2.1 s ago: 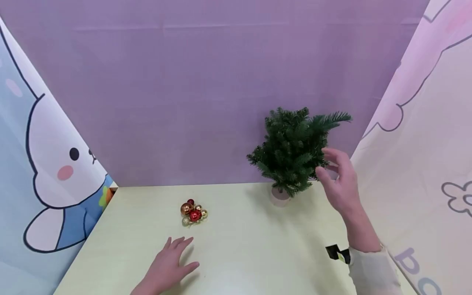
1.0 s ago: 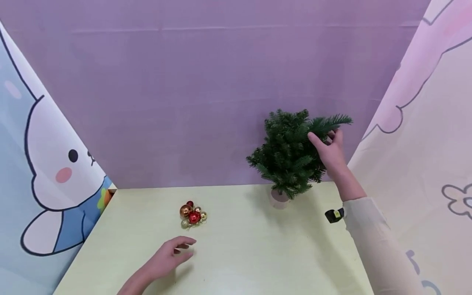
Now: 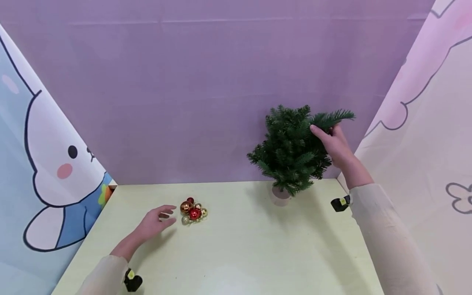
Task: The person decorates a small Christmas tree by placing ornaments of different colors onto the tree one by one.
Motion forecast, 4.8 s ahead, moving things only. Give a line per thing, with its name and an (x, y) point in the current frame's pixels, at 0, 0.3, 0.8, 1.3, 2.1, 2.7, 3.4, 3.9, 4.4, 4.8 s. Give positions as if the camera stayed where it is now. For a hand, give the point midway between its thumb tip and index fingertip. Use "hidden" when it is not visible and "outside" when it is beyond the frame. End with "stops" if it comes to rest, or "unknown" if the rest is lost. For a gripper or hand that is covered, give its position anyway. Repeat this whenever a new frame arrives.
shiny copper ball ornament: (185, 207) (185, 207) (185, 207) (187, 204) (181, 205) (179, 198) (186, 187) (199, 177) (211, 171) (225, 165)
left hand: (174, 213) (174, 206) (182, 203) (185, 206) (180, 204) (176, 198) (185, 188) (197, 178) (209, 172) (224, 166)

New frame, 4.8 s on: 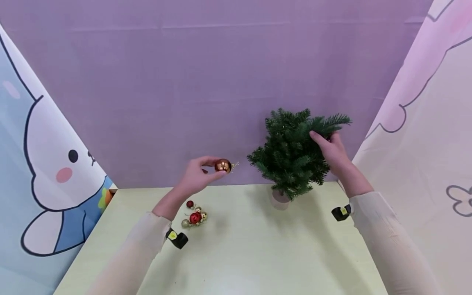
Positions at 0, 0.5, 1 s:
shiny copper ball ornament: (223, 166) (235, 161) (242, 155)
left hand: (222, 168) (235, 161) (241, 155)
right hand: (316, 132) (318, 132) (327, 128)

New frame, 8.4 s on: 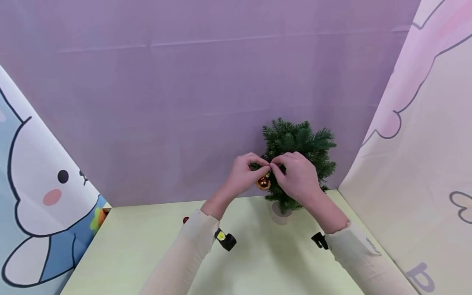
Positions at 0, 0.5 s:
left hand: (269, 167) (268, 156)

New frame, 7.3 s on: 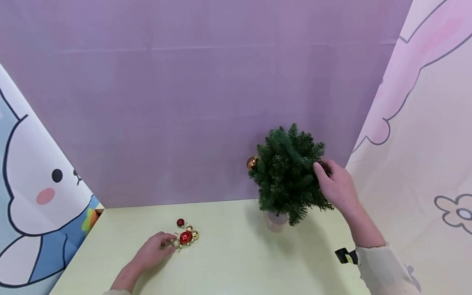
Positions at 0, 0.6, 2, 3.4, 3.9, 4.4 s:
small pale gold ball ornament: (176, 243) (175, 243) (179, 226) (232, 170) (249, 165) (254, 161)
left hand: (175, 244) (175, 245) (180, 227) (232, 172) (249, 166) (255, 162)
right hand: (317, 162) (316, 161) (318, 161) (315, 154) (316, 154) (310, 153)

